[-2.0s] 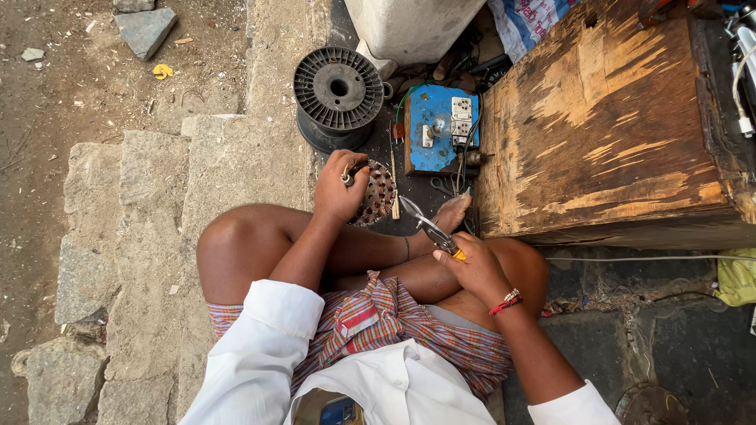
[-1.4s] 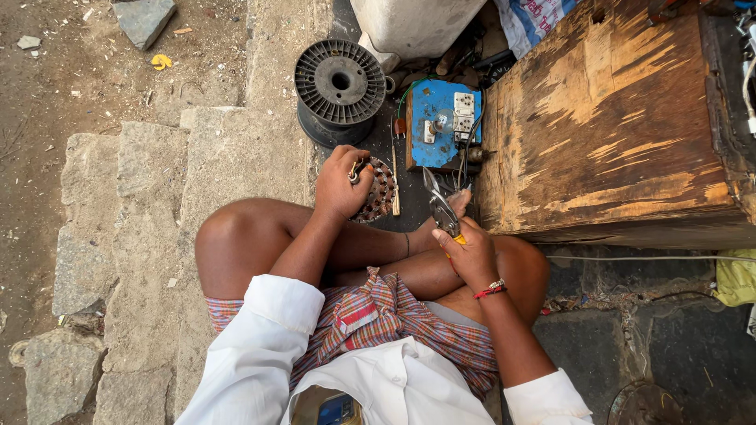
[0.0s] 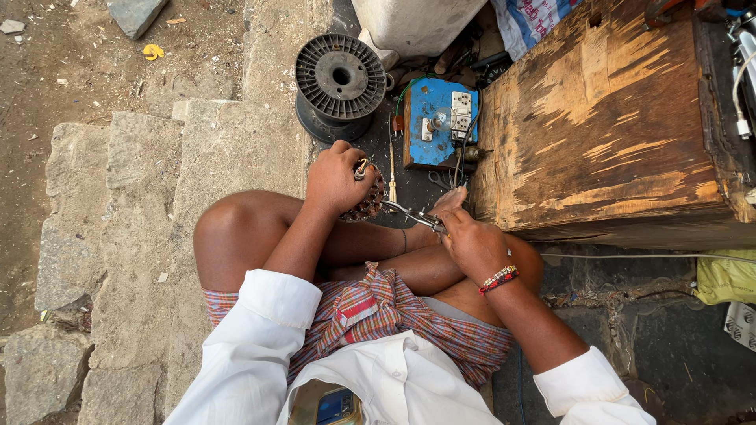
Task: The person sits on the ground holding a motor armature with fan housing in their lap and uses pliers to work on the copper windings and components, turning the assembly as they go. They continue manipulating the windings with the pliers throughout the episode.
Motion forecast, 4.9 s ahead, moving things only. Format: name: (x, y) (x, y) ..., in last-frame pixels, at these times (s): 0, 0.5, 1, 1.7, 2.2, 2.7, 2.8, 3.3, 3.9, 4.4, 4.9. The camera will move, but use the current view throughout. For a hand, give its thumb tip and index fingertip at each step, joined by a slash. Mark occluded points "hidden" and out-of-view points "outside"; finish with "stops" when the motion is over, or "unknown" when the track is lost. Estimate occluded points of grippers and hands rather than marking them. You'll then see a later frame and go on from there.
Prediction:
left hand: (369, 169)/(361, 158) (368, 169)/(361, 157) (374, 173)/(362, 159) (375, 174)/(364, 162) (375, 176)/(364, 164) (368, 171)/(358, 164) (369, 174)/(358, 168) (375, 182)/(362, 164) (371, 176)/(359, 161) (375, 176)/(365, 164) (381, 183)/(370, 169)
right hand: (444, 237)/(443, 214) (444, 237)/(448, 219) (439, 238)/(445, 216) (440, 231)/(439, 213) (438, 236)/(436, 215) (426, 233)/(432, 222) (424, 236)/(428, 222) (436, 243)/(433, 223) (430, 237)/(434, 224) (431, 245)/(431, 231) (434, 248)/(428, 238)

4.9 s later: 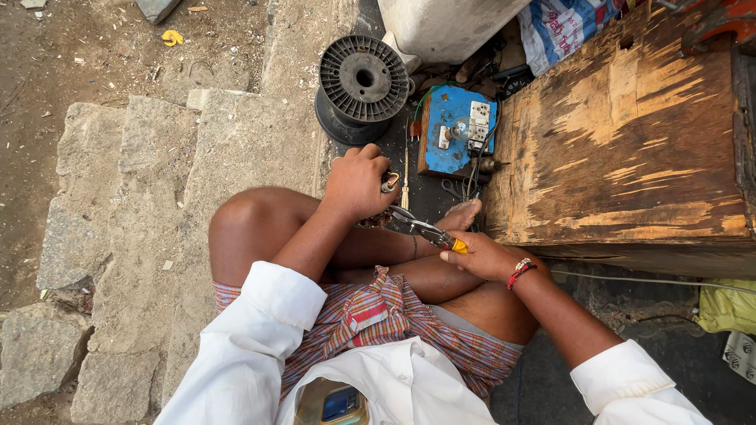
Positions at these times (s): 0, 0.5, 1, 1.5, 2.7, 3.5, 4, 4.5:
round motor armature with copper windings: (379, 197) (377, 197) (378, 195) (380, 196) (374, 184) stops
metal cutting pliers with yellow and red handles: (430, 233) (432, 232) (432, 230) (432, 232) (429, 216) (430, 209) (424, 211) (424, 220)
left hand: (394, 187)/(384, 172) (392, 182)/(379, 169) (393, 182)/(377, 170) (394, 191)/(380, 174) (386, 165)/(372, 154) (389, 171)/(373, 152) (386, 160)/(373, 141) (388, 169)/(377, 147)
right hand: (441, 256)/(435, 246) (446, 254)/(446, 233) (444, 248)/(447, 232) (441, 248)/(441, 231) (443, 226)/(451, 224) (442, 227)/(452, 222) (431, 237)/(440, 234) (430, 247)/(439, 228)

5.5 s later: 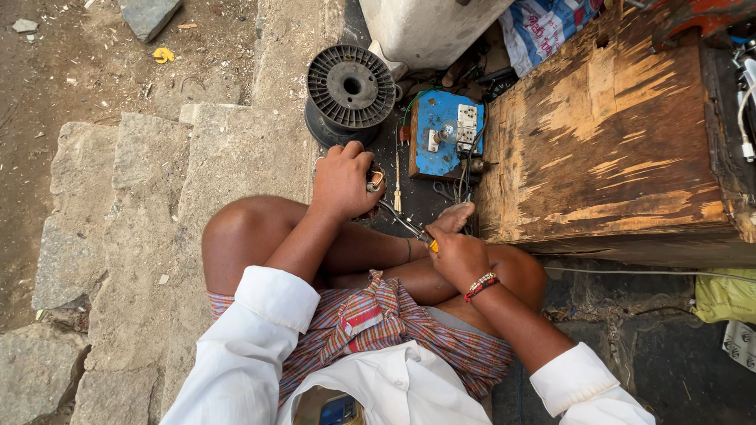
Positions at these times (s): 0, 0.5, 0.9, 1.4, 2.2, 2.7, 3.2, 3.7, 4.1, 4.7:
round motor armature with copper windings: (366, 189) (372, 190) (372, 184) (365, 183) (371, 186) (358, 182) (371, 202) (363, 210) (279, 216) (276, 214)
metal cutting pliers with yellow and red handles: (415, 230) (417, 229) (427, 220) (426, 209) (411, 225) (408, 207) (416, 227) (416, 247) (354, 238) (347, 241)
left hand: (378, 184)/(368, 162) (384, 187)/(376, 163) (389, 183)/(376, 150) (371, 160)/(360, 152) (379, 179)/(377, 155) (370, 167)/(359, 155) (384, 179)/(374, 176) (380, 192)/(369, 179) (290, 195)/(274, 178) (287, 196)/(269, 179)
right hand: (428, 247)/(428, 228) (424, 245)/(425, 223) (435, 233)/(444, 228) (440, 218)/(454, 210) (410, 250)/(415, 250) (418, 217)/(430, 212) (419, 243)/(430, 234) (419, 266)/(435, 261) (365, 258)/(378, 247) (364, 261)/(360, 238)

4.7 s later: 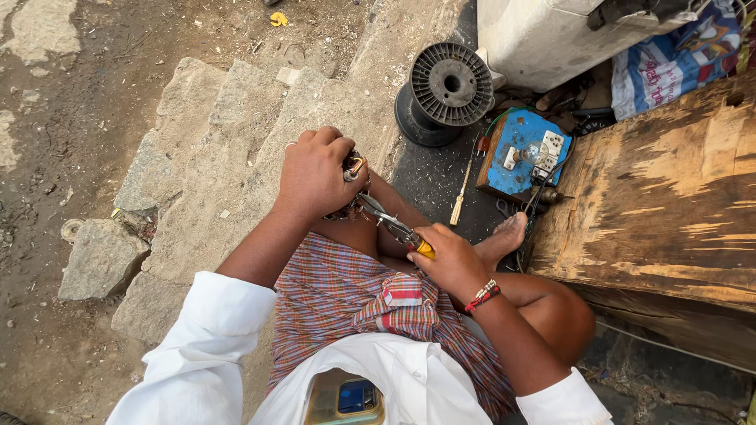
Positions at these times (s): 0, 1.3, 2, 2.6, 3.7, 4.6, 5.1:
left hand: (361, 170)/(348, 150) (357, 181)/(348, 145) (354, 178)/(346, 142) (366, 187)/(352, 150) (360, 181)/(351, 155) (365, 182)/(354, 157) (367, 182)/(354, 157)
right hand: (409, 255)/(412, 232) (419, 259)/(423, 253) (411, 249)/(414, 240) (404, 257)/(419, 251) (404, 265)/(416, 269) (412, 265)/(419, 262) (416, 263)/(422, 249)

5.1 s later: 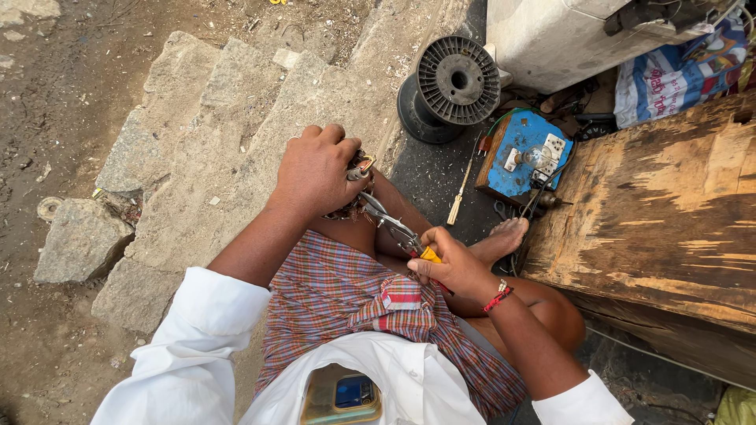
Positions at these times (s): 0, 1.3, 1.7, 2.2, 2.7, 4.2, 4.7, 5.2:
round motor armature with copper windings: (350, 184) (346, 181) (341, 184) (345, 172) (398, 146) (381, 112) (386, 133) (388, 136)
metal cutting pliers with yellow and red handles: (405, 237) (400, 218) (391, 233) (401, 212) (453, 196) (488, 200) (445, 196) (441, 185)
left hand: (366, 178)/(354, 150) (363, 177)/(342, 153) (356, 173)/(342, 149) (364, 164)/(341, 144) (413, 139)/(402, 103) (375, 83)/(377, 71) (385, 105)/(389, 91) (386, 108)/(391, 94)
right hand: (411, 262)/(417, 247) (401, 237)/(425, 232) (388, 258)/(407, 270) (412, 226)/(427, 219) (463, 216)/(477, 187) (478, 216)/(474, 211) (441, 211)/(449, 204) (437, 201)/(450, 193)

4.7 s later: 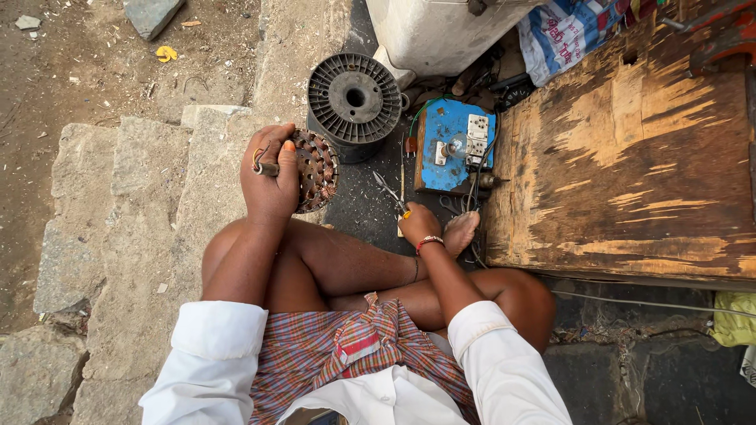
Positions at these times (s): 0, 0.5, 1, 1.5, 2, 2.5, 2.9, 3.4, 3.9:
round motor armature with copper windings: (302, 171) (305, 173) (307, 174) (305, 171) (298, 166) (373, 184) (386, 196) (388, 192) (386, 188)
metal cutting pliers with yellow and red handles: (397, 199) (390, 189) (403, 160) (399, 140) (422, 162) (440, 200) (455, 227) (444, 245) (448, 240)
black plastic wire spool: (354, 102) (354, 102) (354, 102) (355, 101) (373, 146) (392, 196) stops
left hand: (289, 145)/(290, 128) (292, 148)/(293, 131) (293, 149)/(295, 131) (288, 146)/(291, 129) (281, 142)/(285, 128) (371, 158)/(369, 146) (401, 184)/(390, 161) (388, 192)/(385, 165) (388, 185)/(388, 164)
right hand: (398, 215)/(403, 205) (391, 207)/(401, 195) (398, 170)/(407, 166) (382, 128)/(395, 127) (405, 164)/(417, 159) (422, 209)/(432, 200) (447, 247)/(451, 234) (451, 277)/(453, 248) (459, 264)/(461, 248)

